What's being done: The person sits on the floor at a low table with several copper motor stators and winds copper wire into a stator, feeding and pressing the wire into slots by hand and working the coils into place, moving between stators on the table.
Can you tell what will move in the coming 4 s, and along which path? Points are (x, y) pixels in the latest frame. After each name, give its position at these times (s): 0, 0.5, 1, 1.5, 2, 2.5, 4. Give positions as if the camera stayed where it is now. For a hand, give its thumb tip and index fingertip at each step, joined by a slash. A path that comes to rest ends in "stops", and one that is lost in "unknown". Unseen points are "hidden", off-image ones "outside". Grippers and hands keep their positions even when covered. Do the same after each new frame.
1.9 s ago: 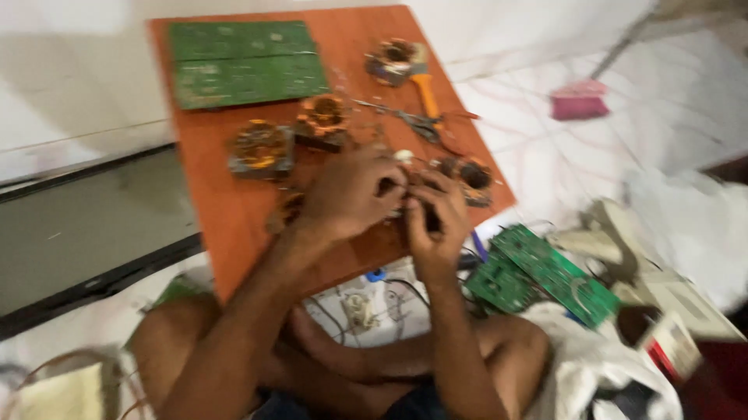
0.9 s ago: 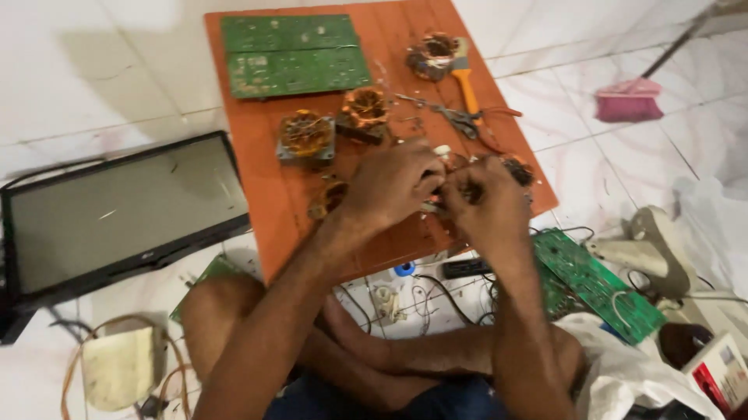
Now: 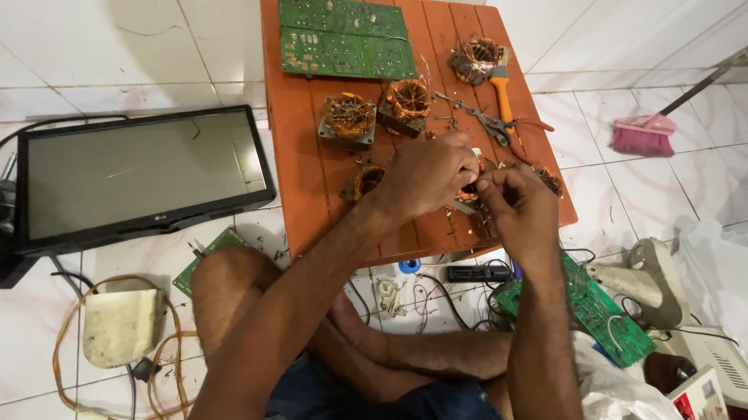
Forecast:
small blue spool: (409, 265) (409, 265) (409, 265) (409, 265) (409, 265) (409, 265) (464, 262)
thin copper wire: (479, 178) (481, 177) (483, 175) (485, 192) (482, 196) (496, 201) (502, 180)
left hand: (470, 175)/(458, 182) (474, 173)/(461, 177) (470, 163)/(473, 164) (461, 171)/(477, 168) (462, 170)/(482, 168) (473, 176)/(470, 181) (485, 182)/(485, 180)
right hand: (483, 186)/(481, 188) (487, 188)/(485, 180) (492, 186)/(488, 187) (494, 216)/(491, 218) (484, 221)/(482, 222) (522, 215)/(521, 214) (478, 268)/(464, 264)

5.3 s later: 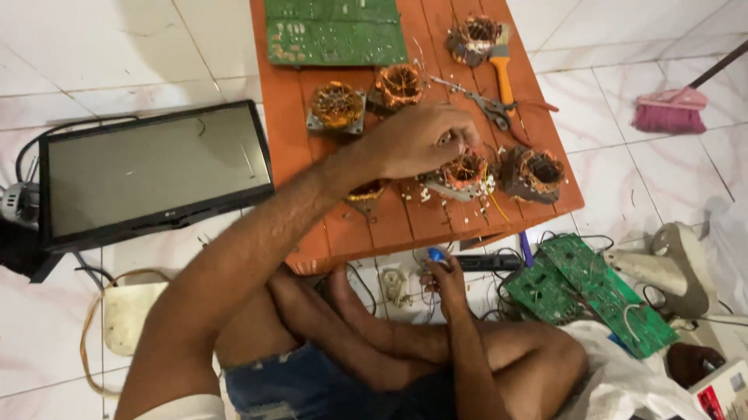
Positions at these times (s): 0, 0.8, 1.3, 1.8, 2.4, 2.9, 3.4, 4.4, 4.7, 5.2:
thin copper wire: (471, 144) (466, 150) (465, 152) (484, 157) (479, 159) (480, 174) (476, 151) (475, 148) (473, 156) (473, 150)
left hand: (457, 146)/(470, 148) (450, 153)/(465, 149) (454, 157)/(455, 156) (466, 147)/(496, 149) (461, 157)/(458, 158) (465, 170)/(456, 159) (462, 153)/(456, 160) (459, 145)/(460, 153) stops
right hand: (428, 259)/(435, 253) (417, 257)/(435, 248) (408, 256)/(432, 240) (492, 248)/(507, 235) (496, 203)/(498, 203) (497, 177)/(493, 179) (489, 157)/(491, 140) (479, 180)/(492, 165) (479, 171)/(488, 162) (474, 155)/(481, 151)

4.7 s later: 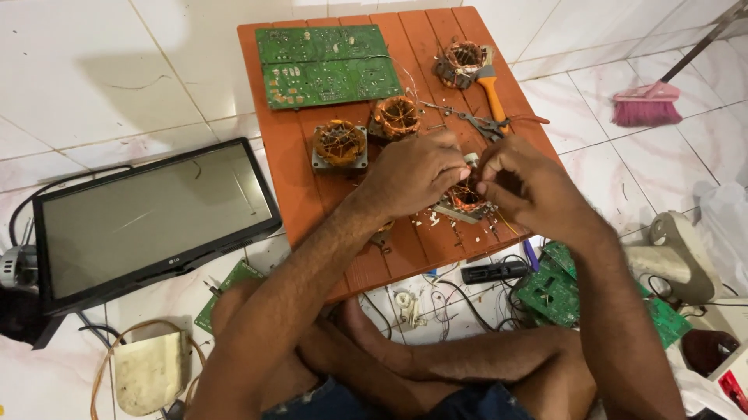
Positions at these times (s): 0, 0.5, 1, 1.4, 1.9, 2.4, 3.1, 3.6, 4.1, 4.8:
thin copper wire: (473, 177) (472, 171) (474, 168) (472, 172) (475, 169) (480, 160) (473, 161) (476, 170) (469, 170) (465, 178)
left hand: (457, 168)/(452, 178) (459, 170)/(456, 175) (467, 169)/(459, 174) (471, 160)/(462, 168) (460, 171)/(458, 175) (452, 185)/(448, 185) (466, 177)/(455, 180) (466, 168)/(465, 169) (454, 166)/(460, 163) (452, 166)/(438, 166)
right hand: (480, 191)/(488, 182) (474, 176)/(480, 171) (470, 180)/(471, 174) (474, 183)/(475, 178) (483, 178)/(483, 175) (490, 164)/(489, 157) (469, 169)/(475, 162) (476, 178)/(473, 176) (479, 178)/(473, 178) (476, 188)/(470, 184)

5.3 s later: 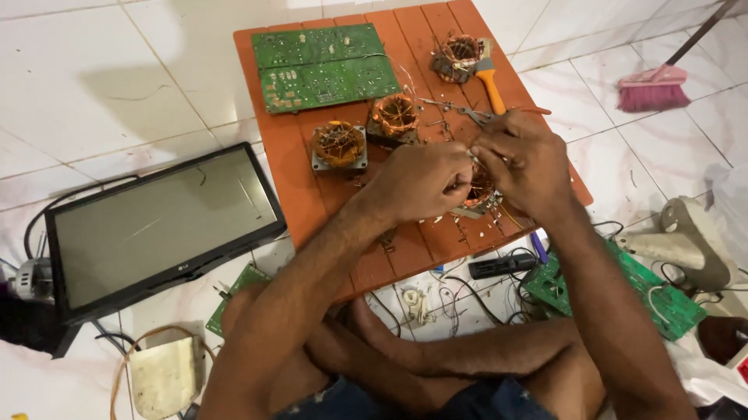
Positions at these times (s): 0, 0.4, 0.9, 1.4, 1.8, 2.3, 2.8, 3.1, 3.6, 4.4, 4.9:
thin copper wire: (472, 155) (476, 162) (471, 181) (466, 181) (464, 180) (475, 172) (477, 177) (479, 180) (480, 183) (483, 174) (476, 174)
left hand: (460, 190)/(447, 185) (460, 180)/(443, 184) (466, 180)/(452, 186) (466, 170)/(472, 169) (460, 172)/(467, 167) (465, 174)/(461, 171) (461, 171)/(463, 170) (457, 171)/(461, 172) (458, 173)/(459, 178) (462, 175)/(460, 181) (456, 173)/(465, 173)
right hand: (477, 148)/(475, 149) (485, 156)/(496, 156) (474, 190)/(473, 177) (461, 200)/(466, 182) (463, 198)/(466, 178) (478, 179)/(482, 178) (492, 181)/(494, 182) (494, 189)/(493, 192) (494, 200)/(493, 205) (507, 179)/(501, 175) (492, 184)/(485, 174)

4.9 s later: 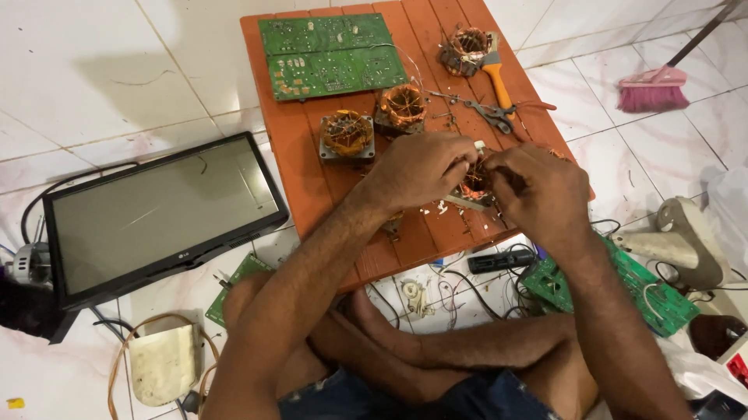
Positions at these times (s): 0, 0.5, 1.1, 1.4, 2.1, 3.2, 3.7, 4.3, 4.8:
thin copper wire: (482, 165) (472, 154) (468, 154) (469, 154) (475, 157) (475, 158) (472, 158) stops
left hand: (461, 162)/(471, 163) (452, 158)/(465, 151) (448, 156)/(461, 148) (452, 156)/(462, 147) (458, 156)/(465, 156) (459, 154)/(458, 164) (457, 152)/(461, 151) (461, 157)/(465, 156) (465, 166)/(461, 173)
right hand: (497, 174)/(491, 164) (484, 162)/(479, 152) (478, 159)/(486, 153) (480, 159)/(487, 155) (485, 157)/(484, 147) (476, 161)/(478, 159) (483, 169)/(482, 165) (485, 171)/(479, 164) (480, 170)/(476, 166)

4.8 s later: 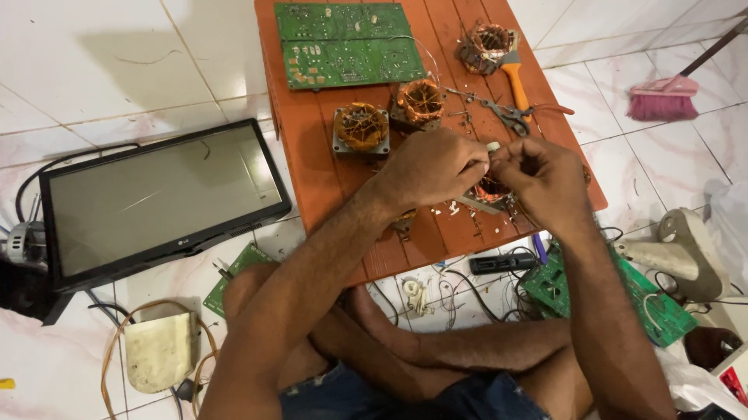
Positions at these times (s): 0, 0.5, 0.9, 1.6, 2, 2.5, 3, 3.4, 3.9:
left hand: (482, 166)/(477, 172) (473, 172)/(466, 175) (484, 173)/(472, 177) (480, 166)/(460, 181) (479, 168)/(467, 179) (480, 168)/(473, 175) (479, 168)/(470, 174) (482, 167)/(471, 175) (481, 168)/(461, 180)
right hand: (497, 171)/(493, 165) (491, 170)/(494, 166) (495, 175)/(499, 165) (494, 182)/(490, 171) (495, 173)/(491, 168) (494, 162)/(495, 153) (493, 166)/(495, 157) (493, 169)/(493, 160) (505, 188)/(502, 181)

